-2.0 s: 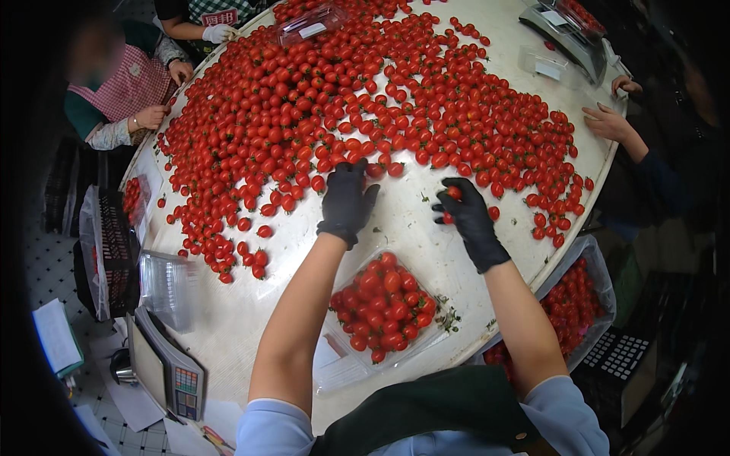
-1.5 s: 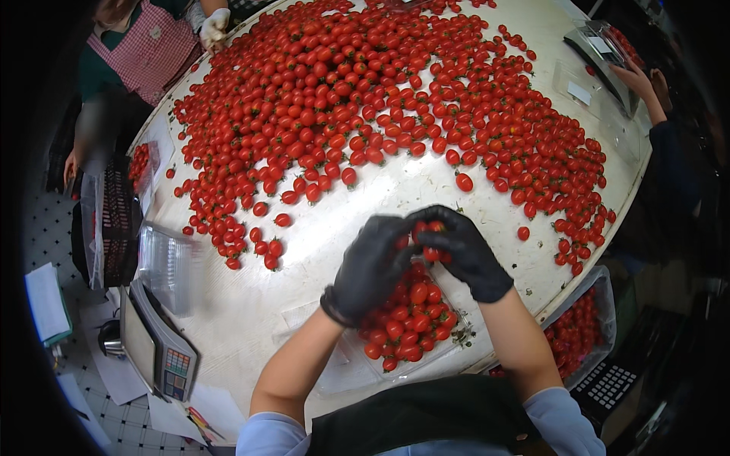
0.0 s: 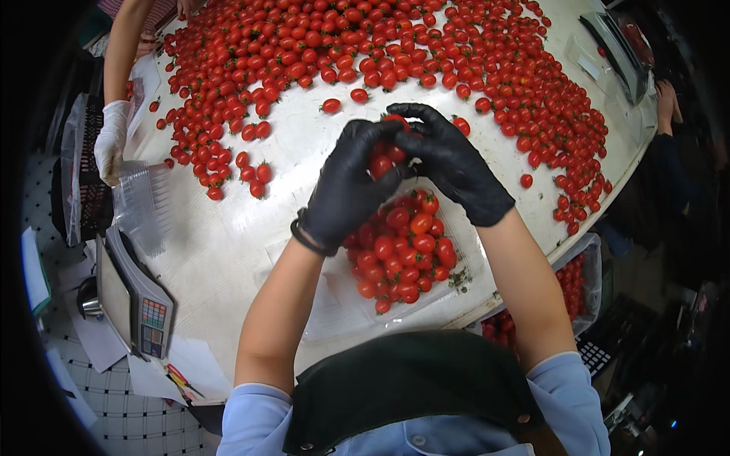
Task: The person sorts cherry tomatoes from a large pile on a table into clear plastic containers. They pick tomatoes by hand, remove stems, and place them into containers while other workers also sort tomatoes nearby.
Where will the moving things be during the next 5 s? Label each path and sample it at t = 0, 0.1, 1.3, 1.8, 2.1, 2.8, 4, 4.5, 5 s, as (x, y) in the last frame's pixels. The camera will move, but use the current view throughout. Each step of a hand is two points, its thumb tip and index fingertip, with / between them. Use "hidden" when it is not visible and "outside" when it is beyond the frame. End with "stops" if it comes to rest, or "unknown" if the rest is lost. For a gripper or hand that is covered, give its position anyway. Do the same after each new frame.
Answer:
clear plastic clamshell container: (376, 262) (376, 262) (376, 262) (376, 262) (376, 262) (376, 262) (376, 262) (376, 262) (390, 269)
handful of red cherry tomatoes: (388, 150) (412, 206) hidden hidden hidden hidden hidden hidden hidden
red cherry tomato: hidden hidden (459, 257) (497, 292) hidden hidden hidden hidden hidden
left hand: (395, 172)/(397, 127) (418, 238)/(417, 184) (367, 270)/(357, 251) (412, 316)/(435, 292) (402, 262)/(411, 238) (341, 124)/(342, 100) (304, 278)/(306, 272) (382, 297)/(382, 276) (348, 257)/(343, 238)
right hand: (400, 139)/(394, 115) (415, 205)/(406, 169) (444, 271)/(448, 241) (491, 303)/(494, 278) (469, 264)/(471, 238) (443, 289)/(446, 268) (482, 263)/(485, 247) (463, 257)/(466, 238) (441, 263)/(447, 262)

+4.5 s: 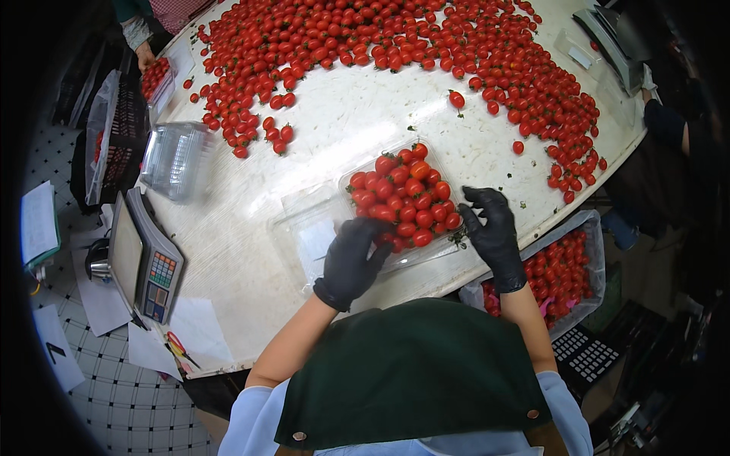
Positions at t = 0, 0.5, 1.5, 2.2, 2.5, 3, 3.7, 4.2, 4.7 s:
clear plastic clamshell container: (379, 211) (393, 211) (535, 47) stops
clear plastic clamshell container: hidden hidden hidden (166, 143) (171, 149) (120, 151) (290, 206) (319, 245) (319, 245)
left hand: (387, 245)/(387, 220) (357, 208)/(354, 189) (411, 206)/(404, 181) (203, 148)/(192, 139) (198, 154)/(202, 161) (125, 160)/(126, 167) (353, 288)/(355, 251) (262, 156)/(234, 139) (246, 99)/(237, 86)
right hand: (463, 208)/(465, 191) (443, 219)/(450, 221) (503, 126)/(485, 121) (468, 241)/(469, 222) (387, 218)/(382, 198) (385, 220)/(379, 202) (393, 213)/(385, 193) (399, 214)/(392, 192) (402, 222)/(395, 196)

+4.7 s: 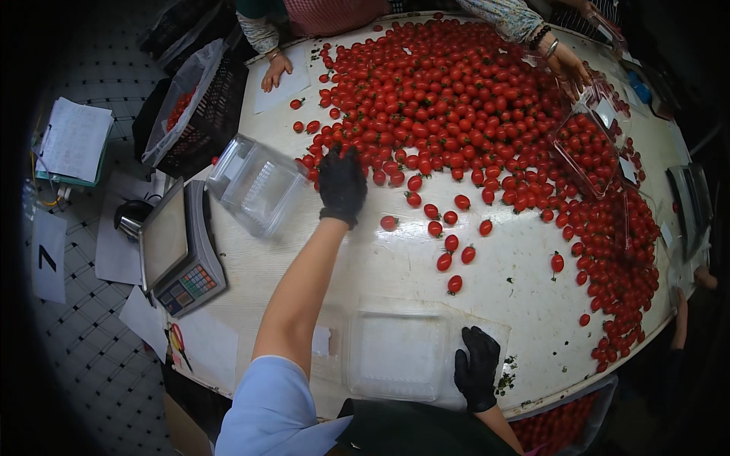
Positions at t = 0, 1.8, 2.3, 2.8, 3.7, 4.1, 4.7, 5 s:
red cherry tomato: hidden (535, 308) (531, 302) (467, 364) hidden hidden hidden hidden
handful of red cherry tomatoes: hidden hidden hidden hidden hidden (468, 256) (438, 351) hidden
left hand: (356, 166)/(352, 147) (484, 214)/(495, 203) (461, 317)/(470, 306) (466, 289)/(470, 275) (405, 303)/(406, 291) (448, 268)/(456, 245) (432, 361)/(427, 339) (474, 335)/(477, 314)
right hand: (460, 354)/(465, 332) (511, 327)/(533, 303) (525, 306)/(538, 294) (449, 369)/(456, 351) (530, 366)/(548, 349) (472, 285)/(474, 266) (445, 379)/(454, 353) (510, 369)/(513, 355)

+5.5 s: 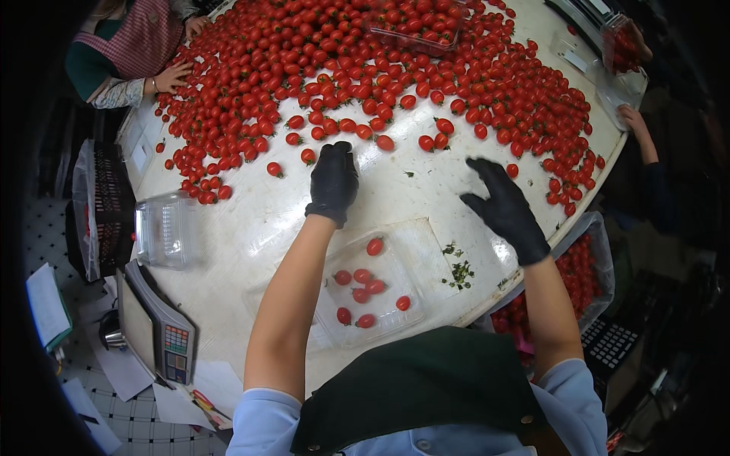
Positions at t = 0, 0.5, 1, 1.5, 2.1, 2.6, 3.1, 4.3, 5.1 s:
handful of red cherry tomatoes: hidden (381, 140) (355, 293) (360, 315) hidden hidden hidden hidden hidden
left hand: (348, 157)/(348, 146) (374, 161)/(376, 140) (355, 313)/(342, 293) (333, 318)/(326, 292) (309, 298)/(299, 276) (292, 196)/(288, 182) (323, 153)/(306, 145) (366, 218)/(362, 203) (384, 121)/(364, 87)
right hand: (464, 197)/(473, 161) (371, 161)/(375, 124) (374, 303)/(364, 260) (417, 306)/(411, 282) (540, 285)/(539, 282) (404, 189)/(396, 159) (384, 243)/(377, 221) (527, 238)/(536, 216) (381, 118)/(375, 93)

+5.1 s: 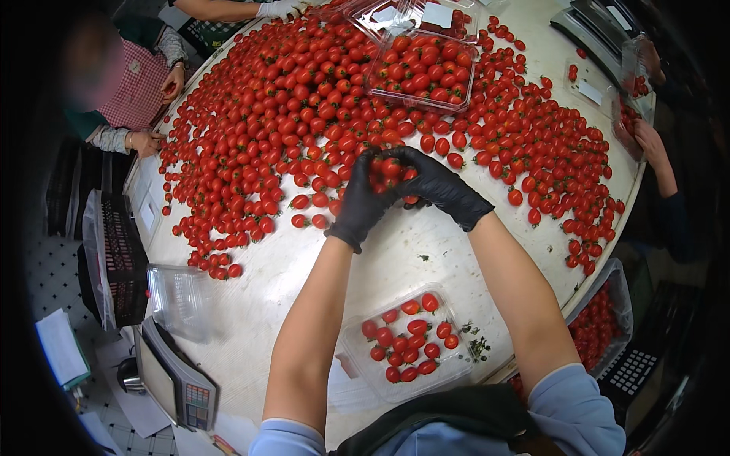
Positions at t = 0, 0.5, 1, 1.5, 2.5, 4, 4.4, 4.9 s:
handful of red cherry tomatoes: (390, 174) (407, 334) (404, 357) (414, 356) hidden hidden hidden hidden
handful of red cherry tomatoes: hidden hidden hidden hidden hidden hidden (340, 208) (398, 333)
left hand: (397, 191)/(373, 153) (398, 346)/(388, 322) (398, 363)/(386, 344) (392, 366)/(404, 336) (400, 362)/(415, 331) (259, 237)/(242, 225) (340, 215)/(321, 182) (372, 351)/(387, 326)
right hand: (394, 193)/(386, 160) (411, 344)/(403, 317) (418, 363)/(415, 334) (432, 359)/(428, 338) (467, 198)/(476, 191) (459, 220)/(462, 210) (342, 191)/(338, 181) (392, 342)/(382, 311)

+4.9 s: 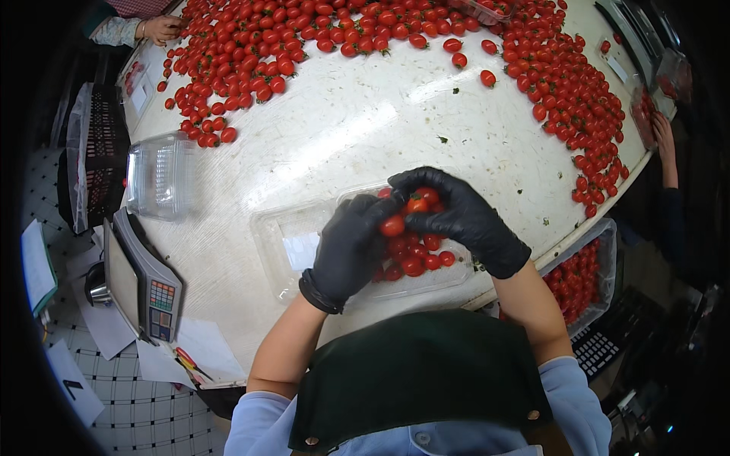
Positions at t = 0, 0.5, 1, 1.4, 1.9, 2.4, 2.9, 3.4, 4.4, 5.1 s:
handful of red cherry tomatoes: (408, 210) (401, 215) (415, 263) hidden hidden hidden hidden hidden hidden hidden
left hand: (372, 232)/(397, 200) (380, 231)/(382, 203) (400, 287)/(395, 248) (405, 240)/(399, 212) (355, 249)/(350, 225) (413, 272)/(410, 248) (367, 233)/(362, 208) (369, 225)/(375, 205) (373, 166)/(370, 156) (432, 125)/(420, 64)
right hand: (403, 216)/(394, 181) (401, 230)/(399, 205) (448, 259)/(437, 225) (547, 296)/(549, 285) (410, 224)/(406, 204) (530, 269)/(522, 248) (444, 274)/(444, 249) (407, 235)/(406, 225) (561, 254)/(571, 235) (425, 87)/(442, 53)

